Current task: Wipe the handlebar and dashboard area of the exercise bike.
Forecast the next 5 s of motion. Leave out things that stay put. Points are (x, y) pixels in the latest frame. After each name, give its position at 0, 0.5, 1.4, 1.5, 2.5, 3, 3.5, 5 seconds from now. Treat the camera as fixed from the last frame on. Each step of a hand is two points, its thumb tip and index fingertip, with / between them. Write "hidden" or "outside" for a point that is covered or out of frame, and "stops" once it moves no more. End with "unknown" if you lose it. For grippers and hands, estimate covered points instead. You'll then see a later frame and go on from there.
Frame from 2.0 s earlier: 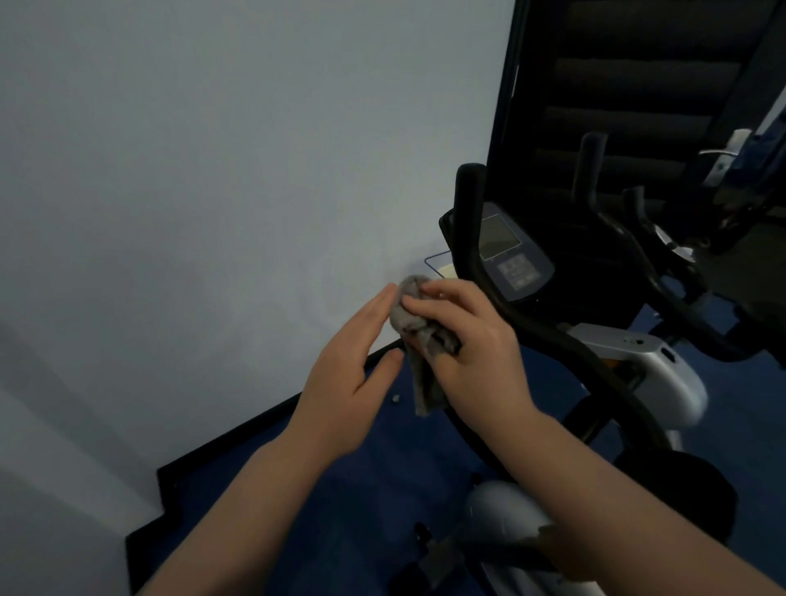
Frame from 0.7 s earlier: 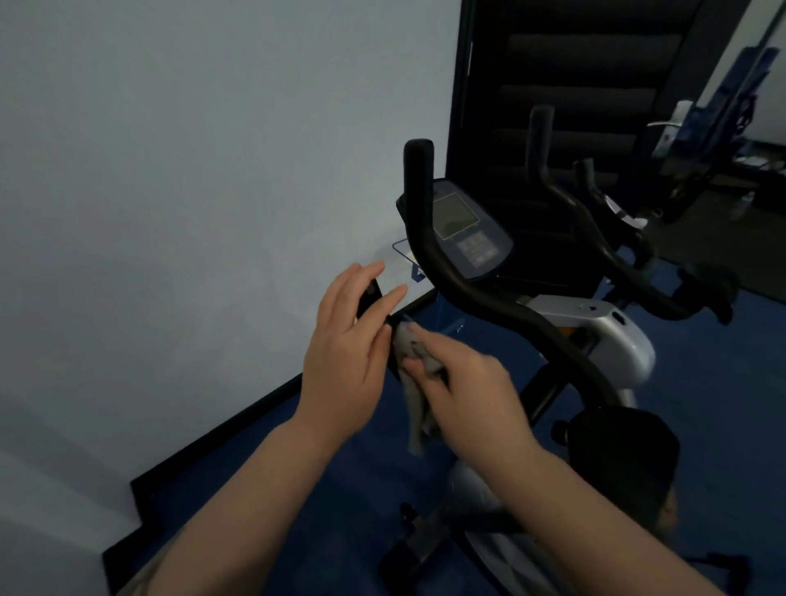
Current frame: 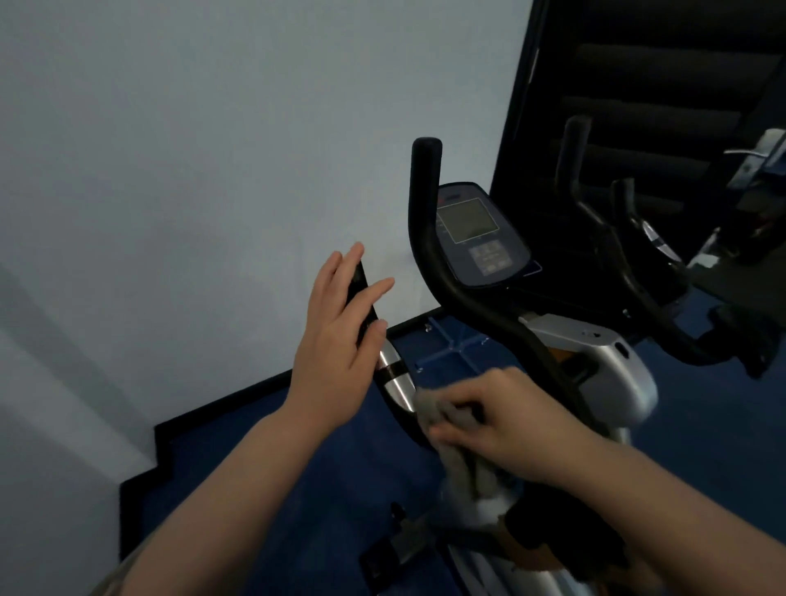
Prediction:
gray cleaning cloth: (457, 440) (510, 407) (484, 426) (491, 419) (467, 433) (473, 434) (472, 428) (425, 425)
left hand: (376, 314)/(388, 277) (400, 368)/(414, 341) (398, 373)/(410, 341) (398, 373)/(410, 340) (397, 373)/(406, 340) (398, 371)/(408, 342) (396, 371)/(412, 345) (404, 337)/(357, 248)
right hand: (423, 432)/(409, 409) (511, 416)/(490, 404) (470, 441)/(499, 437) (483, 432)/(480, 418) (436, 422)/(451, 420) (434, 434)/(487, 426) (463, 447)/(435, 428) (400, 410)/(390, 383)

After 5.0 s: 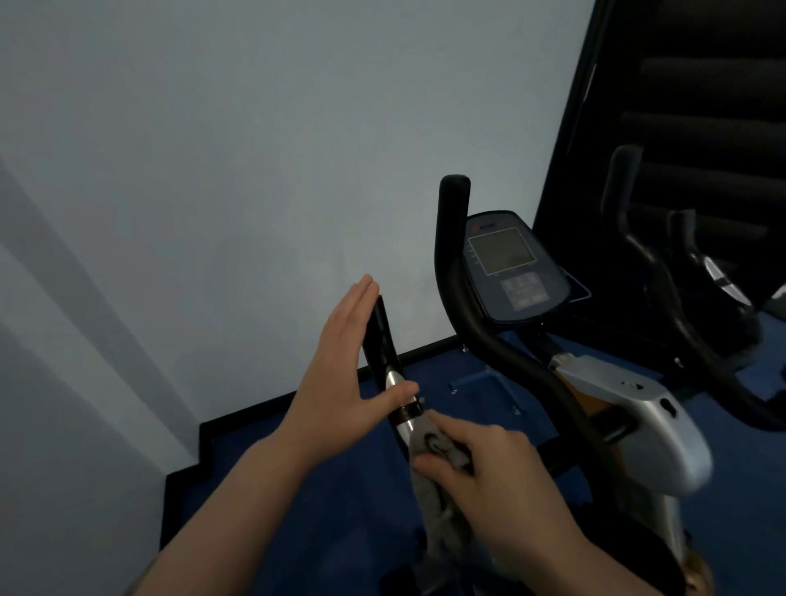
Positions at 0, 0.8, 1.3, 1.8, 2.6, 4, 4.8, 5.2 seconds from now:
gray cleaning cloth: (436, 473) (398, 386) (398, 386) (418, 436) (485, 479) (487, 488) (513, 474) (505, 477)
left hand: (420, 379)/(378, 285) (358, 322)/(378, 290) (360, 327)/(373, 291) (381, 340)/(375, 290) (406, 387)/(397, 340) (409, 399)/(402, 352) stops
right hand: (411, 455)/(404, 424) (387, 350)/(379, 335) (385, 349)/(377, 345) (393, 397)/(391, 390) (473, 491)/(444, 459) (477, 497)/(439, 471) (501, 486)/(489, 462) (501, 483)/(483, 468)

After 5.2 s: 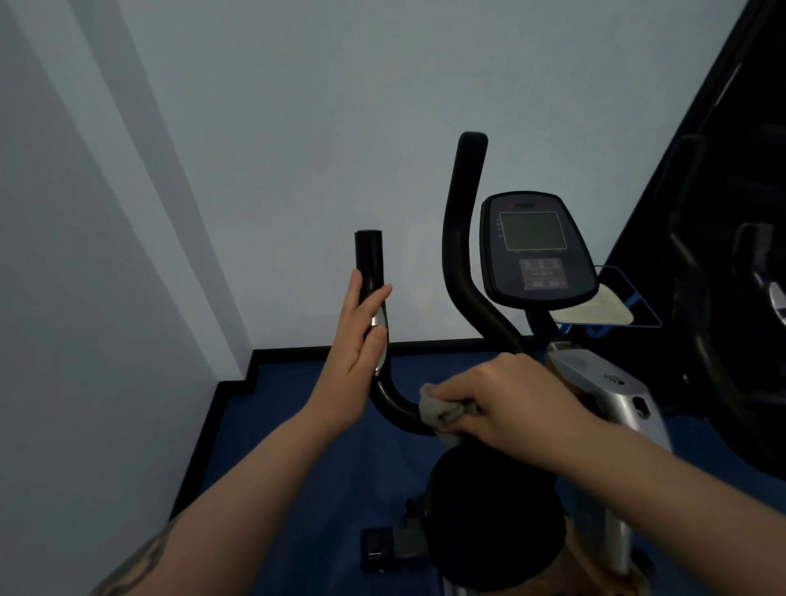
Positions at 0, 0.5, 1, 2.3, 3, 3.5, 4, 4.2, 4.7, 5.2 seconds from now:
gray cleaning cloth: (441, 410) (414, 413) (409, 417) (404, 418) (419, 416) (439, 412) (437, 412) (422, 414) (404, 413) (401, 421)
right hand: (433, 411)/(427, 400) (392, 408)/(416, 407) (380, 395)/(407, 400) (377, 387)/(403, 401) (398, 405)/(400, 401) (425, 417)/(416, 398) (428, 411)/(419, 402) (410, 402)/(407, 391) (387, 400)/(419, 409) (375, 392)/(411, 398)

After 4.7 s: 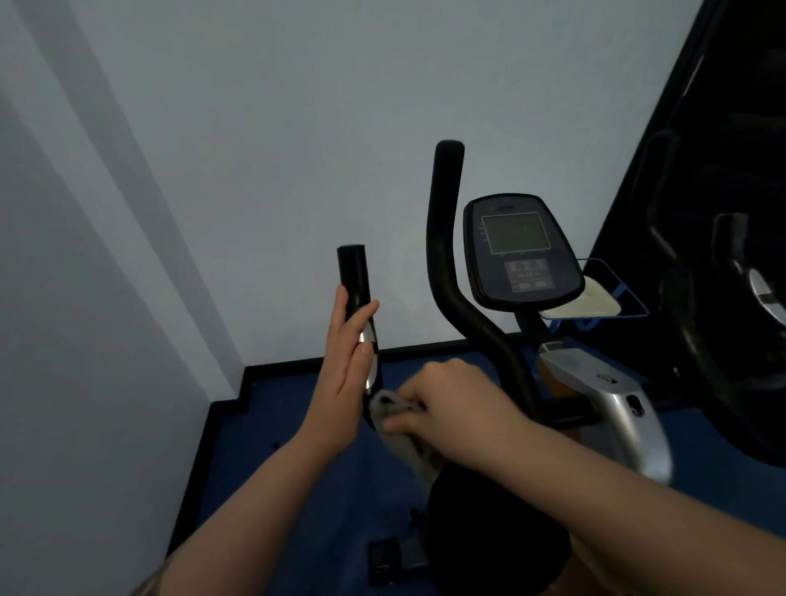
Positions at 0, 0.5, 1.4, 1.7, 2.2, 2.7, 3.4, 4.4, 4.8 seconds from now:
gray cleaning cloth: (399, 430) (397, 439) (436, 426) (431, 433) (418, 431) (385, 429) (430, 432) (387, 428) (413, 424)
left hand: (366, 338)/(372, 300) (367, 338)/(375, 301) (366, 340)/(371, 300) (367, 342)/(374, 302) (367, 341)/(374, 302) (368, 341)/(375, 302) (367, 339)/(373, 299) (370, 341)/(375, 300) (381, 340)/(353, 236)
right hand: (381, 418)/(414, 425) (368, 411)/(406, 414) (430, 427)/(415, 413) (412, 439)/(400, 397) (401, 414)/(393, 395) (370, 401)/(386, 410) (416, 421)/(400, 408) (362, 414)/(380, 417) (392, 416)/(394, 406)

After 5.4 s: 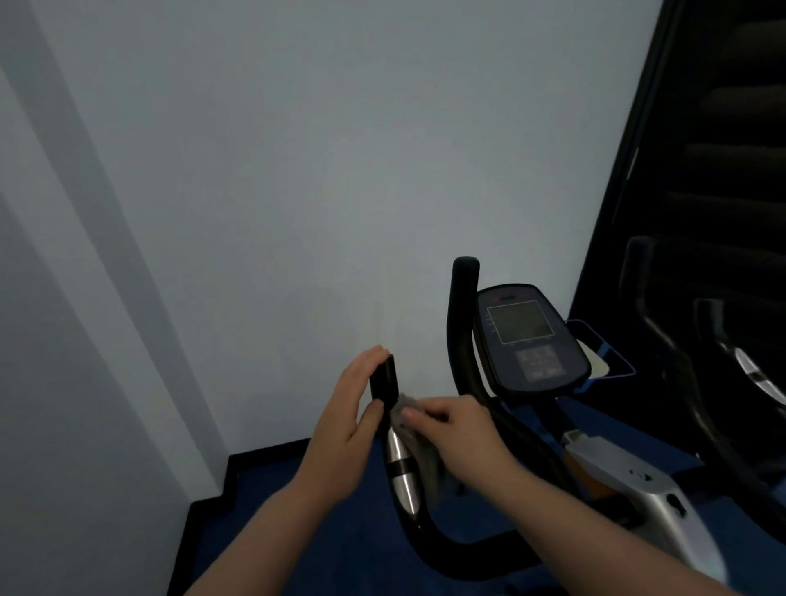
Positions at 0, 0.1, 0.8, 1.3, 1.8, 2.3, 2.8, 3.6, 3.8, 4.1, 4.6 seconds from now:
gray cleaning cloth: (422, 445) (414, 403) (418, 452) (412, 430) (401, 379) (398, 376) (408, 397) (440, 464) (404, 406) (415, 393) (400, 386)
left hand: (377, 400)/(384, 353) (379, 399)/(382, 352) (377, 403)/(382, 354) (376, 393)/(381, 354) (377, 388)/(381, 350) (375, 387)/(380, 349) (379, 392)/(380, 352) (393, 398)/(382, 350) (378, 392)/(379, 353) stops
right hand: (403, 408)/(395, 415) (401, 371)/(391, 370) (400, 414)/(389, 426) (396, 400)/(385, 398) (388, 359)/(380, 353) (387, 358)/(380, 350) (389, 380)/(383, 368) (401, 437)/(412, 443) (377, 404)/(401, 400) (388, 379)/(402, 371) (382, 373)/(390, 377)

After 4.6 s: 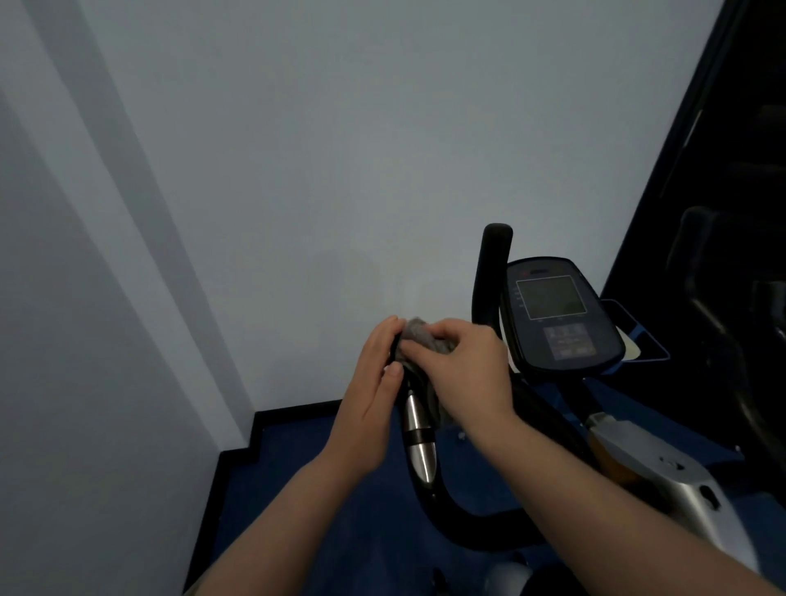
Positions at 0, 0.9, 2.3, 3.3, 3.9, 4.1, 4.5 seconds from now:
gray cleaning cloth: (420, 356) (420, 362) (524, 513) (523, 520) (472, 514) (471, 518) (483, 522)
left hand: (399, 362)/(400, 321) (398, 362)/(402, 323) (418, 417)/(403, 368) (411, 418)/(401, 374) (412, 417)/(400, 376) (411, 417)/(403, 376) (425, 419)/(402, 368)
right hand: (402, 342)/(410, 347) (405, 349)/(402, 358) (521, 540)/(509, 518) (522, 533)/(508, 515) (458, 505)/(474, 508) (459, 523)/(462, 511) (479, 536)/(469, 517)

